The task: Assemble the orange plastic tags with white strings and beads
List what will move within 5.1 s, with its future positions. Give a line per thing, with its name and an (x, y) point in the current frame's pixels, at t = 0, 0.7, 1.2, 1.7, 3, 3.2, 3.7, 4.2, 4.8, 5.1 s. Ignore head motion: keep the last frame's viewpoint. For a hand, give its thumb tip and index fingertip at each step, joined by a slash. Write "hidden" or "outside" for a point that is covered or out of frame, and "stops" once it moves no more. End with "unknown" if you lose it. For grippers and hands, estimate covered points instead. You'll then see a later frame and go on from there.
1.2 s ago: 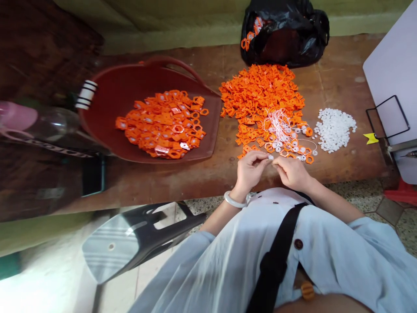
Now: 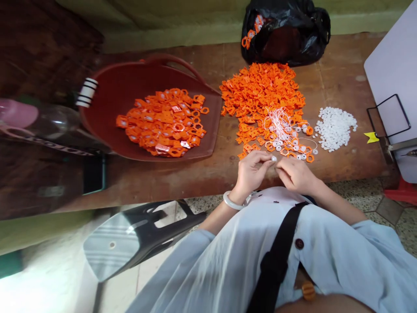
white spool with string and orange ring: (274, 159) (279, 166) (274, 161) (277, 164) (279, 171) (287, 163) (284, 168) (280, 149) (277, 159) (276, 159)
left hand: (274, 160)/(273, 161) (275, 167)/(274, 161) (275, 162)/(274, 160) (274, 165)/(274, 164) (282, 173)/(279, 167) (260, 156)/(256, 147) (249, 139)/(251, 141) (278, 160)/(274, 147) (268, 160)/(273, 153) (269, 161)/(272, 153)
right hand: (277, 170)/(277, 174) (279, 158)/(281, 162) (276, 159)/(278, 162) (281, 167)/(286, 171) (280, 171)/(284, 167) (284, 165)/(286, 160) (281, 168)/(281, 164) (279, 151)/(277, 145) (278, 163)/(271, 156) (278, 163)/(269, 157)

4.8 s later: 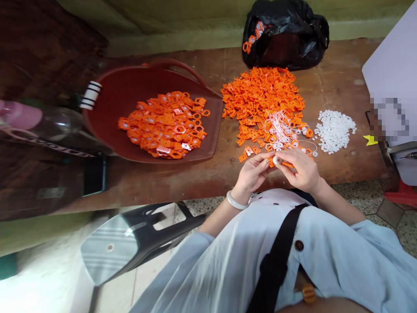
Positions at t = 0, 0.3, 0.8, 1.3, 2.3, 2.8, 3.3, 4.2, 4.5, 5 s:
white spool with string and orange ring: (277, 161) (277, 162) (277, 164) (276, 163) (275, 158) (272, 163) (278, 167) (268, 163) (256, 164) (244, 167)
orange plastic tag body: (271, 162) (271, 162) (271, 164) (270, 162) (273, 157) (271, 162) (276, 163) (267, 159) (255, 160) (243, 163)
small white bead: hidden hidden hidden hidden hidden (319, 137) (276, 158) (267, 157) (255, 159) (243, 162)
left hand: (269, 162)/(273, 156) (270, 164)/(273, 155) (272, 171)/(268, 158) (273, 170)/(268, 157) (272, 158)/(269, 154) (266, 162)/(266, 158) (272, 159)/(271, 161) (267, 158)/(266, 157) (252, 161)/(253, 157) (240, 163)/(241, 161)
right hand: (278, 165)/(272, 159) (278, 165)/(269, 159) (279, 167)/(275, 166) (278, 166)/(274, 164) (272, 166)/(268, 154) (320, 138)/(315, 138) (283, 154)/(277, 155) (271, 165)/(263, 165) (259, 137)/(254, 137) (251, 124)/(250, 121)

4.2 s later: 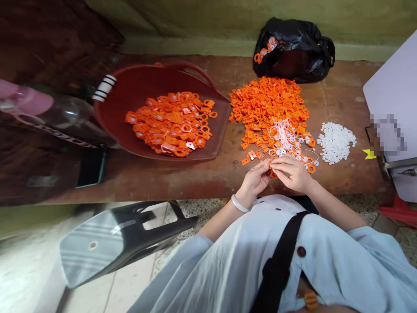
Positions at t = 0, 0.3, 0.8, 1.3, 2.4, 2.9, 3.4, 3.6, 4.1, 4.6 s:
white spool with string and orange ring: (272, 169) (259, 168) (248, 170) (268, 170) (274, 171) (277, 164) (277, 169) (280, 166) (275, 164) (279, 162)
orange plastic tag body: (271, 164) (259, 165) (247, 167) (268, 165) (273, 165) (276, 163) (276, 170) (279, 160) (271, 157) (271, 160)
small white bead: (271, 163) (259, 164) (247, 166) hidden hidden hidden hidden hidden hidden hidden
orange plastic tag cover: hidden hidden (256, 127) (269, 162) (275, 163) (276, 161) (277, 168) (279, 159) (271, 156) (271, 159)
left hand: (271, 163)/(270, 163) (255, 165)/(256, 161) (245, 167)/(245, 164) (266, 164)/(267, 161) (274, 163)/(270, 167) (277, 164)/(274, 161) (278, 170)/(274, 166) (279, 164)/(277, 157) (273, 160)/(267, 158) (271, 161)/(263, 161)
right hand: (275, 170)/(268, 170) (264, 142)/(259, 142) (256, 129)/(255, 127) (272, 169)/(269, 166) (278, 169)/(275, 170) (274, 171)/(276, 156) (275, 174)/(277, 169) (279, 159)/(283, 165) (275, 166)/(279, 163) (286, 158)/(287, 159)

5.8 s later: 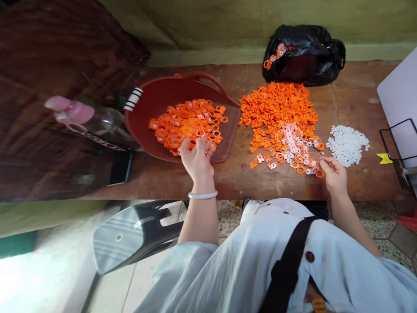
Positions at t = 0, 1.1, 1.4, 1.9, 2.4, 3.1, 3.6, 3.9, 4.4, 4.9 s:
white spool with string and orange ring: (313, 171) (308, 173) (301, 174) (319, 158) (305, 159) (286, 170) (290, 171) (291, 170) (291, 172) (288, 170)
left hand: (208, 137)/(203, 139) (262, 157)/(258, 156) (290, 174)/(289, 166) (287, 184)/(286, 188) (294, 170)/(292, 160) (287, 166)/(285, 164) (291, 172)/(288, 169) (292, 172)/(288, 168) (292, 174)/(287, 172) (290, 172)/(285, 171)
right hand: (320, 161)/(320, 159) (308, 175)/(306, 172) (300, 176)/(299, 172) (315, 161)/(317, 155) (305, 158)/(295, 156) (291, 171)/(289, 174) (293, 165)/(291, 169) (291, 164)/(291, 168) (293, 169)/(290, 174) (290, 172)/(288, 177)

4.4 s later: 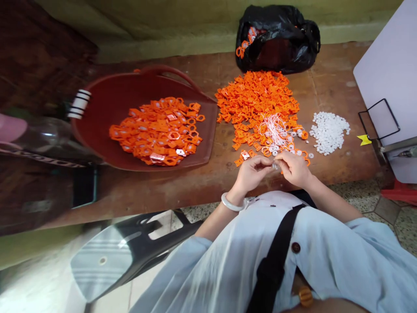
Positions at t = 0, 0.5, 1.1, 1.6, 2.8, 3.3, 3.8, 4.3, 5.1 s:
white spool with string and orange ring: (275, 165) (271, 163) (270, 164) (269, 163) (276, 168) (275, 180) (279, 181) (286, 175) (278, 174)
left hand: (275, 167)/(272, 166) (273, 165)/(269, 165) (271, 166)/(269, 166) (270, 166)/(269, 157) (275, 172)/(271, 172) (279, 189)/(278, 179) (274, 186)/(279, 168) (242, 130)/(240, 123) (244, 133)/(246, 127)
right hand: (276, 161)/(275, 167) (274, 165)/(272, 170) (276, 171)/(277, 178) (268, 164)/(271, 171) (274, 172)/(269, 166) (277, 185)/(275, 191) (274, 189)/(275, 189) (286, 177)/(288, 177) (277, 177)/(279, 177)

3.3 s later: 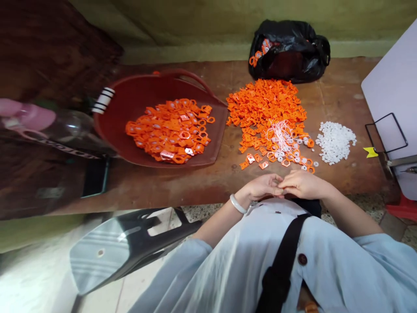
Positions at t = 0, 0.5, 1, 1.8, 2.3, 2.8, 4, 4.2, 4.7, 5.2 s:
white spool with string and orange ring: (280, 186) (284, 187) (291, 181) (283, 180) (279, 161) (285, 162) (283, 168) stops
orange plastic tag body: hidden hidden hidden (252, 134) (270, 156) (279, 164) (277, 170) stops
left hand: (284, 195)/(282, 185) (279, 192)/(284, 174) (250, 134)/(248, 127) (252, 138)/(254, 131) (275, 158)/(269, 152) (277, 168)/(274, 164) (276, 171)/(277, 168) (274, 170)/(276, 168) (276, 170)/(276, 168) (277, 171)/(276, 171)
right hand: (281, 191)/(279, 197) (279, 195)/(279, 195) (291, 184)/(293, 184) (282, 183)/(284, 183) (279, 161)/(282, 163) (287, 162)/(289, 164) (284, 173)/(282, 165) (283, 174)/(280, 165) (282, 174)/(278, 168) (283, 173)/(279, 163)

